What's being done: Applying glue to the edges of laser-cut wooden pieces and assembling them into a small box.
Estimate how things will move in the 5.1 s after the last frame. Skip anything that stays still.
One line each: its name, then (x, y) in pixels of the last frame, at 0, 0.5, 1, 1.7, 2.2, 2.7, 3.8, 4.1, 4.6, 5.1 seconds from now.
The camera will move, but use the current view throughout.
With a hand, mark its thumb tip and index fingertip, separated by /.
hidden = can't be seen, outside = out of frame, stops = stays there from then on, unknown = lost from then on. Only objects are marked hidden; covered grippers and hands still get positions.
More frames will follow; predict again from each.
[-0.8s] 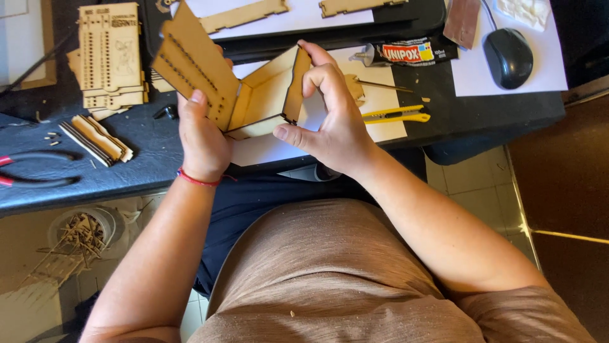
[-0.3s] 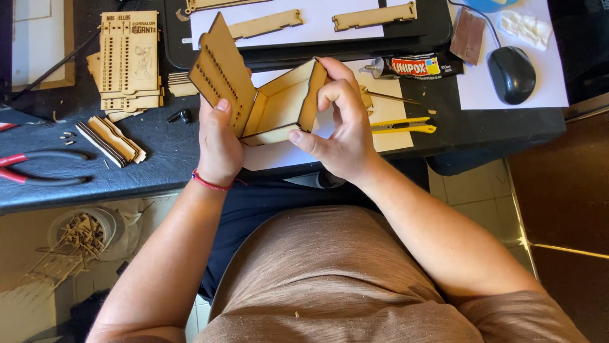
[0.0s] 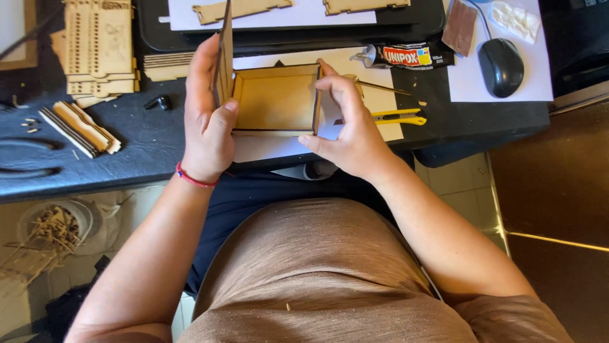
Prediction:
small wooden box with engraved hinged lid: (269, 97) (268, 106) (265, 107) (271, 108) (278, 108) (277, 106) (278, 108) (268, 108) stops
left hand: (230, 99)/(213, 43) (235, 117)/(215, 59) (257, 133)/(218, 59) (278, 150)/(264, 92) (302, 159)/(299, 82) (315, 155)/(307, 81) (317, 155)/(312, 80) (293, 162)/(298, 71) (299, 185)/(281, 55) (360, 232)/(356, 113)
right hand: (303, 139)/(316, 87) (301, 156)/(307, 64) (306, 157)/(323, 57) (311, 151)/(332, 68) (310, 150)/(327, 68) (313, 119)/(328, 69) (324, 128)/(336, 84) (326, 125)/(343, 65) (338, 218)/(326, 129) (334, 336)/(340, 189)

